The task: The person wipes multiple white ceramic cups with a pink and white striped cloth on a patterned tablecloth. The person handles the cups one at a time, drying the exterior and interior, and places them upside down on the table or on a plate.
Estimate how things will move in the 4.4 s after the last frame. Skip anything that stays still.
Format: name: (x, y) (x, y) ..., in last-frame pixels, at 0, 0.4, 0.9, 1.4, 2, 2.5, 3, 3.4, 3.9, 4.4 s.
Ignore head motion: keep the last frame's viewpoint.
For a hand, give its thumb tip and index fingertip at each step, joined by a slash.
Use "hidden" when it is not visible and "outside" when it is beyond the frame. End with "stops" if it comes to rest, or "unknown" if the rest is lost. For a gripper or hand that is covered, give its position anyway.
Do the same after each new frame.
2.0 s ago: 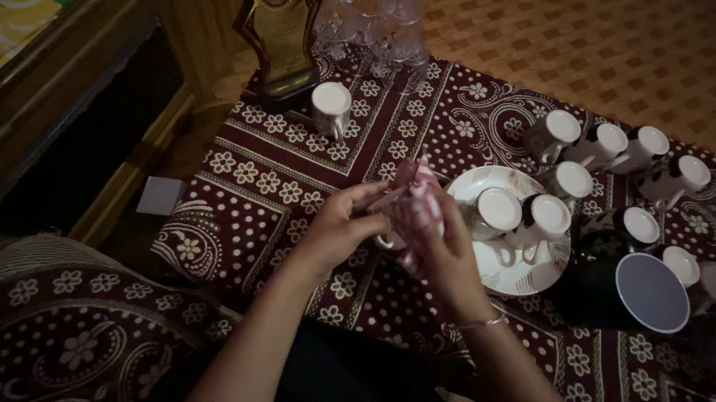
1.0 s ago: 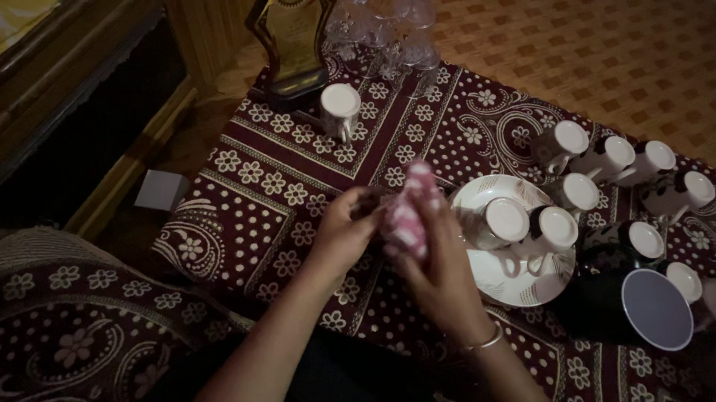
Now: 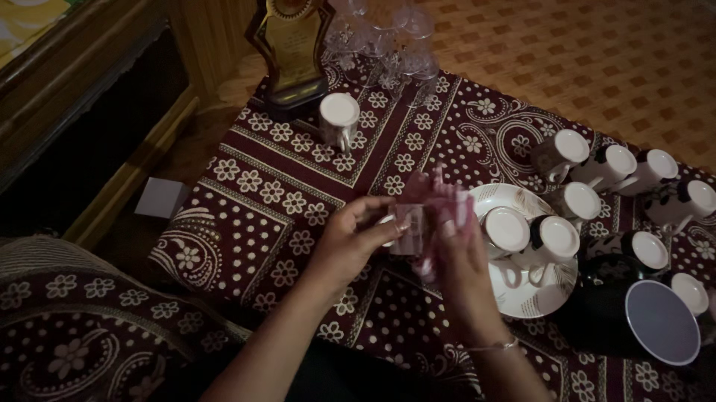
small white patterned ceramic cup: (407, 228) (415, 226) (415, 236) (416, 232) (421, 224) (430, 231) (502, 237) (618, 284) (663, 242) (701, 231)
pink and white striped cloth: (441, 218) (449, 218) (441, 233) (442, 226) (460, 212) (461, 224) (546, 221) (653, 273) (697, 236) (694, 236)
left hand: (401, 224)/(393, 208) (405, 226)/(404, 205) (409, 237)/(409, 215) (406, 228)/(410, 212) (407, 220)/(395, 237) (423, 231)/(421, 240) (500, 242)/(469, 256) (610, 293)/(623, 266) (661, 230)/(621, 236) (712, 261)/(683, 235)
right hand: (447, 223)/(445, 198) (475, 208)/(431, 192) (475, 205)/(426, 201) (469, 217)/(444, 199) (461, 235)/(465, 195) (472, 202)/(439, 191) (548, 210)/(533, 197) (651, 254)/(637, 227) outside/(703, 210) outside/(688, 194)

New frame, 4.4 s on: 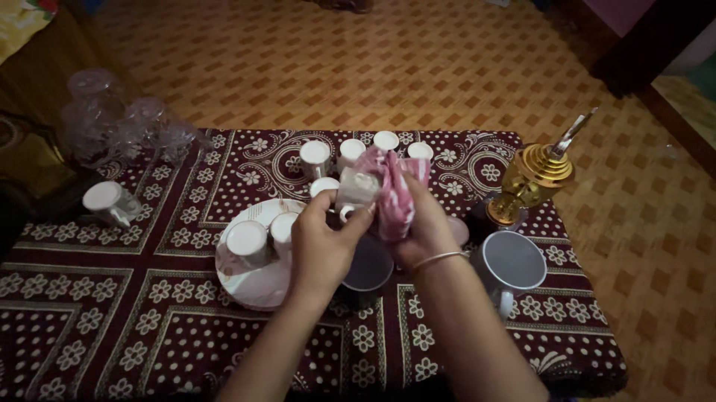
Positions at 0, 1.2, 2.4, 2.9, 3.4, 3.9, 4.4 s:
small white patterned ceramic cup: (358, 190) (370, 198) hidden (372, 203) (385, 176) (412, 193) (397, 173)
pink and white striped cloth: (394, 190) (416, 179) (400, 181) (423, 164) (414, 170) (459, 165) (432, 189)
left hand: (369, 209)/(355, 196) (331, 185)/(344, 196) (363, 148)/(363, 155) (350, 179)/(361, 190) (376, 172)/(372, 182) (399, 180)/(389, 186) (401, 189)/(404, 156)
right hand: (402, 164)/(377, 161) (425, 147)/(419, 145) (403, 160)/(385, 145) (448, 143)/(431, 138) (417, 136)/(381, 139) (464, 159)/(448, 138) (424, 157)/(394, 157)

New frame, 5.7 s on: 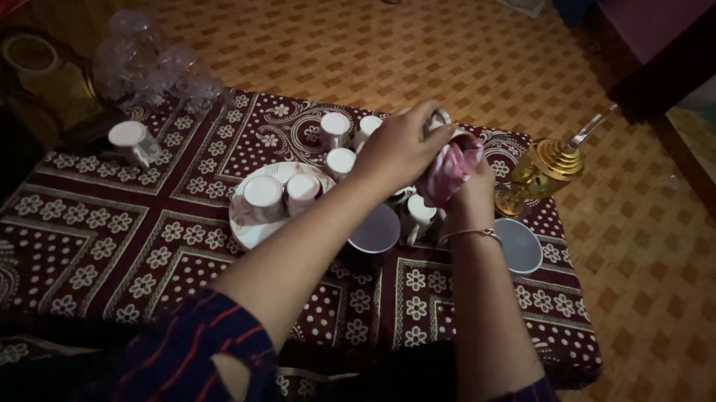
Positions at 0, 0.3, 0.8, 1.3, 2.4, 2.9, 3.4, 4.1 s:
small white patterned ceramic cup: (447, 140) (458, 129) (461, 129) (469, 125) (488, 117) (495, 126) (470, 128) hidden
pink and white striped cloth: (450, 168) (466, 165) (476, 162) (482, 158) (502, 156) (492, 156) (470, 158) (426, 133)
left hand: (452, 126)/(438, 102) (468, 122)/(449, 100) (473, 121)/(458, 105) (487, 116)/(471, 120) (505, 114)/(483, 108) (500, 116)/(478, 95) (472, 122)/(454, 112) (412, 126)/(409, 105)
right hand: (468, 146)/(462, 136) (478, 138)/(463, 125) (464, 136)/(469, 128) (470, 141)/(459, 140) (487, 132)/(495, 133) (496, 138)/(503, 129) (471, 141)/(484, 123) (421, 151)/(436, 101)

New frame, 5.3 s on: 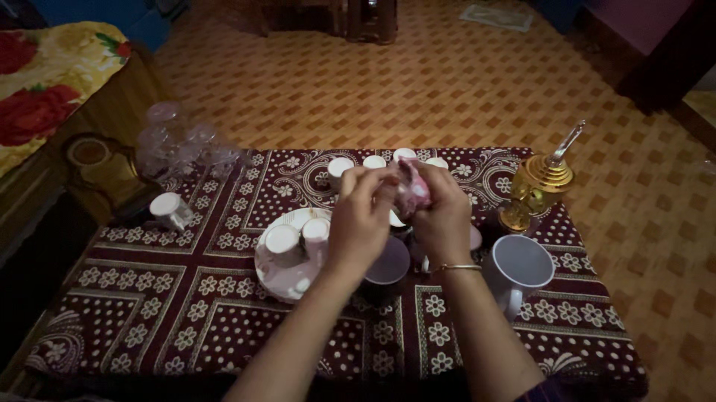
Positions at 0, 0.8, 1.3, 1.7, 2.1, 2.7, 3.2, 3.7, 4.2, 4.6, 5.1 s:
small white patterned ceramic cup: (390, 192) (402, 189) (409, 188) (424, 178) (405, 169) (461, 173) (445, 175) (432, 176) (378, 194) (381, 193) (361, 197)
pink and white striped cloth: (412, 188) (398, 180) (429, 186) (454, 181) (416, 175) (461, 202) (419, 189) (438, 206) (399, 191) (403, 201) (406, 192)
left hand: (396, 182)/(390, 172) (398, 163)/(391, 188) (400, 169)/(394, 175) (406, 192)/(405, 168) (388, 167)/(391, 153) (435, 174)/(440, 142) (407, 180)/(398, 179) (412, 179)/(412, 160) (369, 182)/(386, 199) (381, 200)/(369, 183) (362, 203)/(349, 188)
right hand: (400, 191)/(409, 162) (397, 188)/(398, 145) (419, 177)/(419, 153) (425, 173)/(423, 167) (409, 183)/(418, 142) (442, 170)/(443, 156) (419, 183)/(422, 149) (437, 165)/(432, 163) (393, 198)/(401, 175) (388, 192)/(379, 196) (400, 204)/(412, 174)

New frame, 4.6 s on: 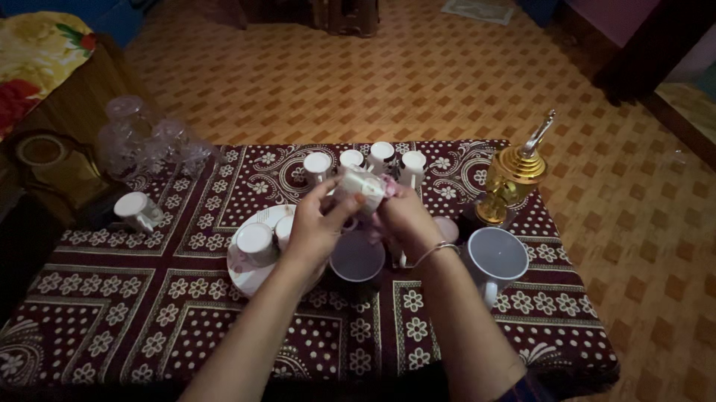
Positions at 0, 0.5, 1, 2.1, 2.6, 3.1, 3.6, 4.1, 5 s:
small white patterned ceramic cup: (360, 191) (341, 195) (339, 197) (362, 198) (369, 205) (356, 192) hidden hidden hidden
pink and white striped cloth: (384, 199) (387, 190) (413, 175) (382, 183) (393, 191) (400, 167) (362, 207) (391, 196) (360, 194)
left hand: (360, 198)/(349, 180) (340, 201)/(328, 186) (343, 206)/(330, 190) (349, 227)/(356, 171) (387, 235)/(371, 169) (363, 195)/(347, 173) (338, 177)/(340, 184) (364, 157)/(378, 165) (339, 159)/(372, 166)
right hand: (368, 189)/(360, 193) (381, 202)/(394, 171) (435, 170)/(427, 141) (371, 185)/(372, 168) (408, 154)/(382, 167) (435, 149)/(416, 155) (383, 168)/(360, 173) (395, 166)/(397, 165) (376, 170)/(379, 165)

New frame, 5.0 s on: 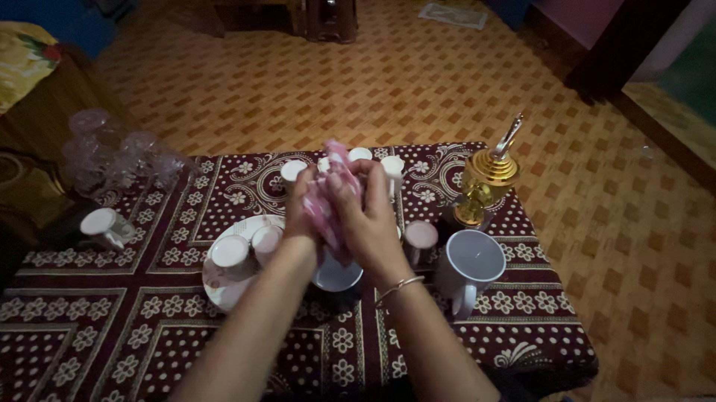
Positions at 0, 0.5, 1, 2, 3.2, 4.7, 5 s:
small white patterned ceramic cup: hidden (350, 191) (354, 182) (356, 202) (315, 209) hidden hidden
pink and white striped cloth: (330, 201) (370, 210) (375, 201) (379, 204) (320, 183) (113, 274) (120, 285)
left hand: (309, 167)/(342, 173) (360, 181)/(347, 172) (350, 214)/(355, 202) (333, 203)/(326, 215) (304, 209)/(308, 215) (109, 270)/(138, 263) (106, 266)/(147, 261)
right hand: (344, 177)/(348, 171) (384, 168)/(371, 170) (395, 163)/(379, 164) (379, 162)/(358, 173) (316, 199)/(315, 177) (118, 295)/(133, 263) (109, 290)/(132, 268)

